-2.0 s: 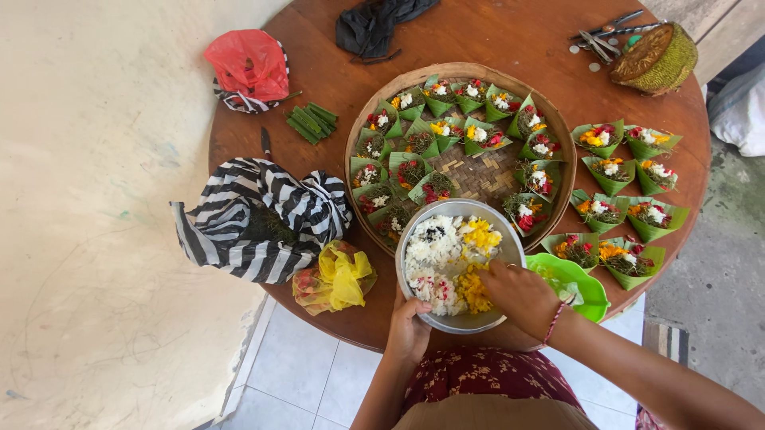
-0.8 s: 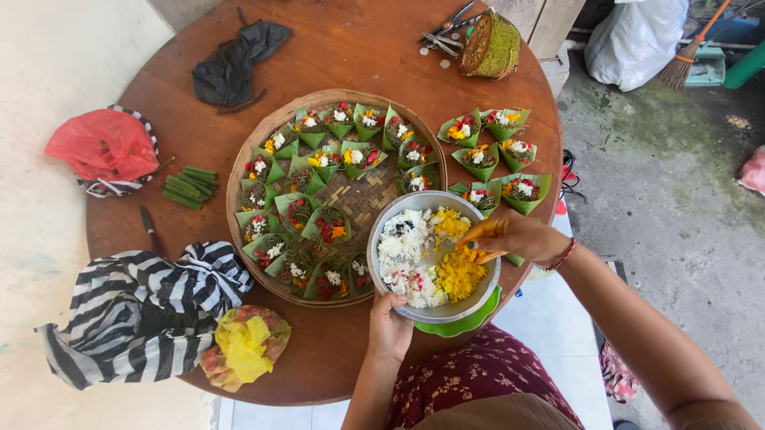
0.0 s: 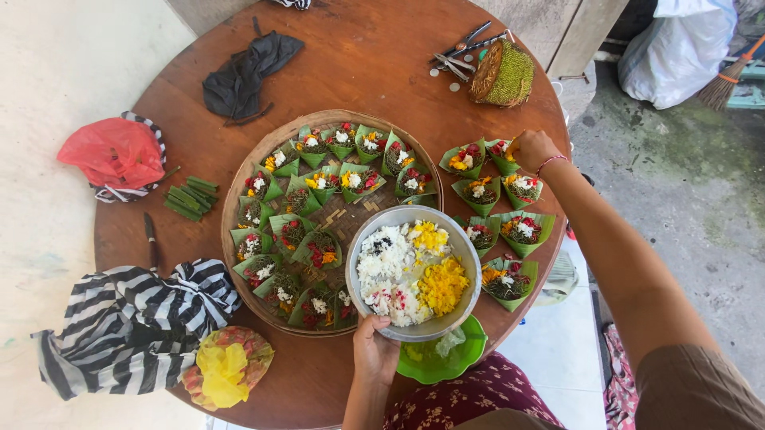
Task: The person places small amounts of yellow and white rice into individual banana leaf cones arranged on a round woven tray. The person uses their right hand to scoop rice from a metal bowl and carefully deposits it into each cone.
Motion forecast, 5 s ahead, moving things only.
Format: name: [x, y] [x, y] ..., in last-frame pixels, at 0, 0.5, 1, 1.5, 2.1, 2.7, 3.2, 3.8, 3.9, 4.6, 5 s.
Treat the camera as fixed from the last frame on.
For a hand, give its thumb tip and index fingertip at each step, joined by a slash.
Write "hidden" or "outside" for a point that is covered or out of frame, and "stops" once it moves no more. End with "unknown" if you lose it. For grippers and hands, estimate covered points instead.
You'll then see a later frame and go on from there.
metal bowl of white and yellow rice: [414, 272] [416, 273] [432, 273] [447, 267] [440, 267] [402, 260] [421, 260] [424, 269] [423, 269] [394, 266] [401, 266]
left hand: [384, 319]/[380, 287] [387, 318]/[383, 289] [398, 319]/[394, 285] [414, 309]/[409, 271] [410, 311]/[401, 275] [374, 305]/[371, 274] [394, 305]/[385, 271] [396, 314]/[387, 277] [393, 314]/[384, 277] [369, 312]/[365, 281] [373, 312]/[369, 279]
right hand: [516, 152]/[506, 152] [527, 152]/[519, 151] [533, 185]/[526, 184] [484, 291]/[473, 267] [490, 260]/[476, 257] [489, 190]/[487, 182] [464, 274]/[460, 258] [463, 280]/[455, 264] [467, 275]/[453, 259] [485, 231]/[479, 225] [485, 225]/[476, 220]

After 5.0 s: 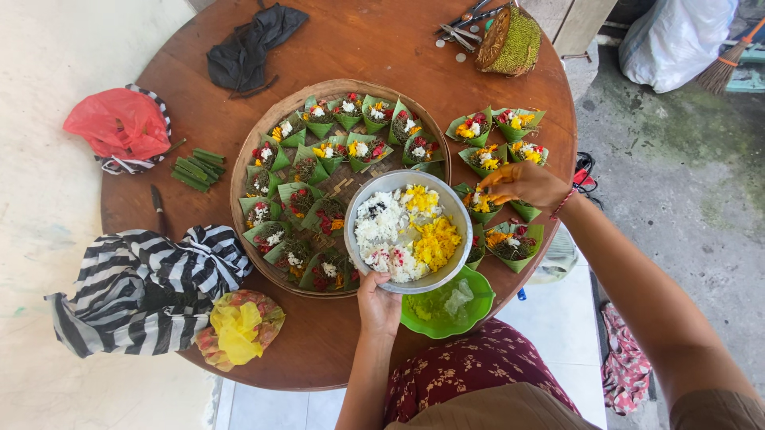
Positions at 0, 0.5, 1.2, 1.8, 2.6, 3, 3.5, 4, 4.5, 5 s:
metal bowl of white and yellow rice: [409, 232] [434, 231] [435, 236] [432, 236] [451, 239] [424, 233] [406, 230] [391, 234] [375, 237] [401, 248]
left hand: [382, 275]/[377, 246] [407, 275]/[396, 240] [405, 277]/[396, 244] [403, 276]/[396, 244] [418, 280]/[407, 241] [395, 274]/[387, 241] [379, 273]/[373, 242] [364, 277]/[361, 246] [351, 280]/[347, 250] [371, 294]/[369, 262]
right hand: [490, 192]/[481, 188] [471, 258]/[466, 234] [507, 199]/[491, 202] [538, 196]/[532, 190] [477, 263]/[472, 251] [524, 244]/[515, 235] [524, 240]/[524, 238] [533, 233]/[519, 224] [523, 237]/[518, 231] [434, 283]/[419, 259]

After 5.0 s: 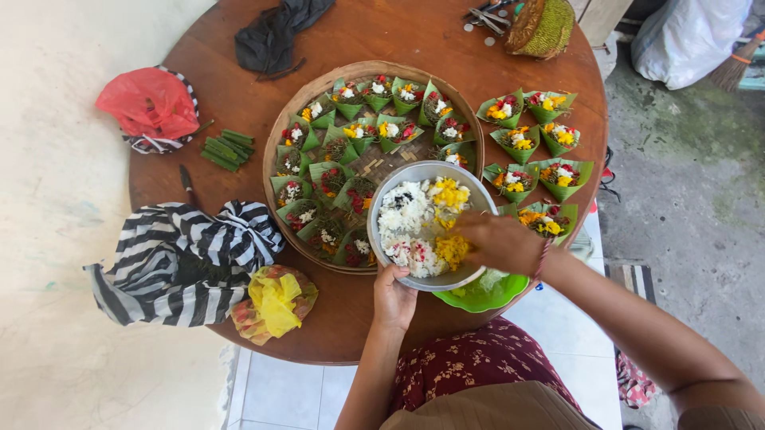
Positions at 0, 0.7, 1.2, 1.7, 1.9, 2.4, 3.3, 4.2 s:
metal bowl of white and yellow rice: [432, 226] [371, 272] [350, 276] [340, 275] [337, 275] [335, 278] [344, 272] [367, 249]
left hand: [402, 270]/[398, 240] [349, 320]/[340, 290] [331, 323]/[329, 296] [320, 323]/[317, 297] [318, 325]/[314, 300] [315, 326]/[313, 300] [323, 320]/[321, 294] [349, 295]/[340, 268]
right hand: [466, 259]/[451, 235] [408, 290]/[394, 284] [374, 280]/[360, 277] [410, 196]/[398, 196] [412, 201]/[403, 201] [435, 175]/[426, 176] [448, 153]/[438, 149] [417, 257]/[404, 235]

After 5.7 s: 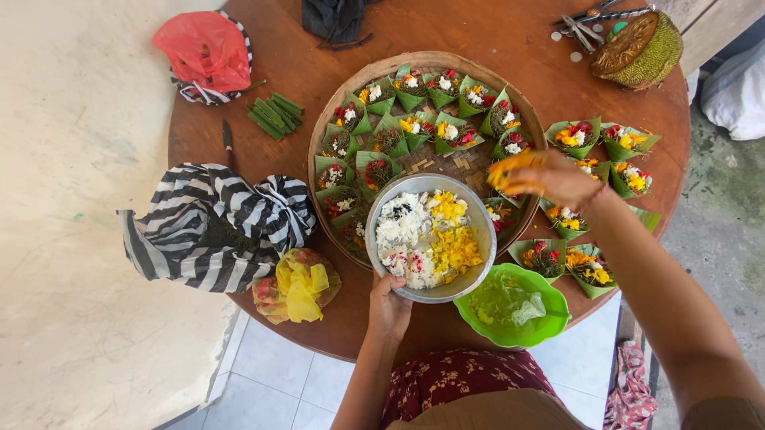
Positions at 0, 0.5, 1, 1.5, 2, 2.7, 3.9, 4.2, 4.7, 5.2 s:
metal bowl of white and yellow rice: [430, 239] [425, 236] [434, 235] [436, 242] [430, 241] [429, 237] [426, 200] [422, 194] stops
left hand: [399, 281]/[393, 249] [396, 278]/[389, 249] [403, 278]/[391, 242] [404, 279]/[396, 248] [397, 276]/[396, 251] [397, 273]/[394, 250] [397, 237]/[392, 210] [393, 230]/[387, 208] [396, 228]/[390, 205] [399, 229]/[391, 200]
right hand: [511, 178]/[497, 172] [514, 147]/[512, 138] [469, 261]/[459, 232] [462, 249]/[451, 240] [495, 173]/[480, 165] [503, 113]/[500, 110] [488, 107]/[479, 110] [484, 107]/[475, 105] [454, 152]/[443, 153] [452, 210]/[433, 199]

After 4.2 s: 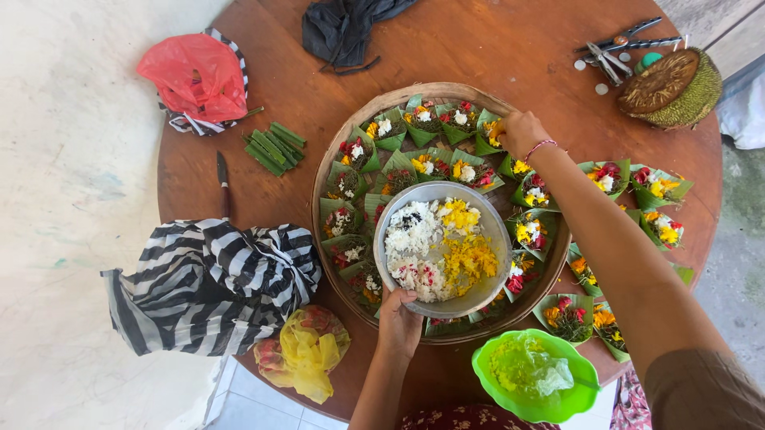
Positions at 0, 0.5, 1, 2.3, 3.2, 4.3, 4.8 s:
metal bowl of white and yellow rice: [442, 248] [446, 245] [450, 249] [428, 234] [419, 233] [404, 235] [401, 237]
left hand: [411, 294]/[401, 260] [415, 292]/[405, 257] [419, 294]/[407, 254] [401, 277]/[390, 247] [398, 278]/[382, 248] [383, 284]/[366, 253] [384, 289]/[364, 253]
right hand: [504, 137]/[494, 133] [482, 207]/[468, 205] [477, 269]/[455, 255] [467, 137]/[459, 137] [458, 171]/[445, 168] [428, 155]/[427, 154] [441, 249]/[419, 239]

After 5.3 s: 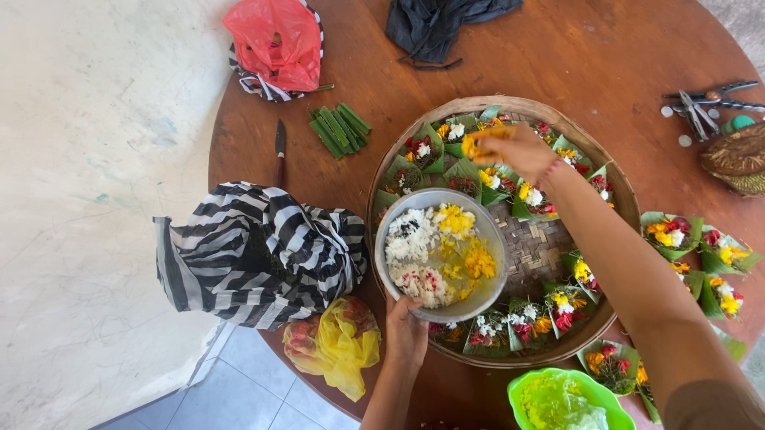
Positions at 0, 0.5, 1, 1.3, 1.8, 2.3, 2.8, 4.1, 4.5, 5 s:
metal bowl of white and yellow rice: [441, 254] [455, 263] [454, 271] [455, 288] [442, 286] [446, 289] [457, 295] [444, 254] [398, 266] [302, 239]
left hand: [418, 302]/[399, 266] [426, 308]/[416, 272] [427, 318]/[413, 281] [429, 338]/[407, 289] [415, 339]/[404, 303] [419, 338]/[412, 304] [427, 346]/[415, 306] [415, 321]/[390, 255] [369, 326]/[349, 273] [284, 312]/[264, 268]
right hand: [479, 145]/[474, 140] [466, 130]/[464, 127] [497, 286]/[486, 265] [492, 302]/[480, 288] [488, 285]/[470, 279] [440, 142]/[431, 134] [445, 144]/[438, 141] [499, 271]/[496, 267] [447, 251]/[434, 245] [458, 230]/[442, 213]

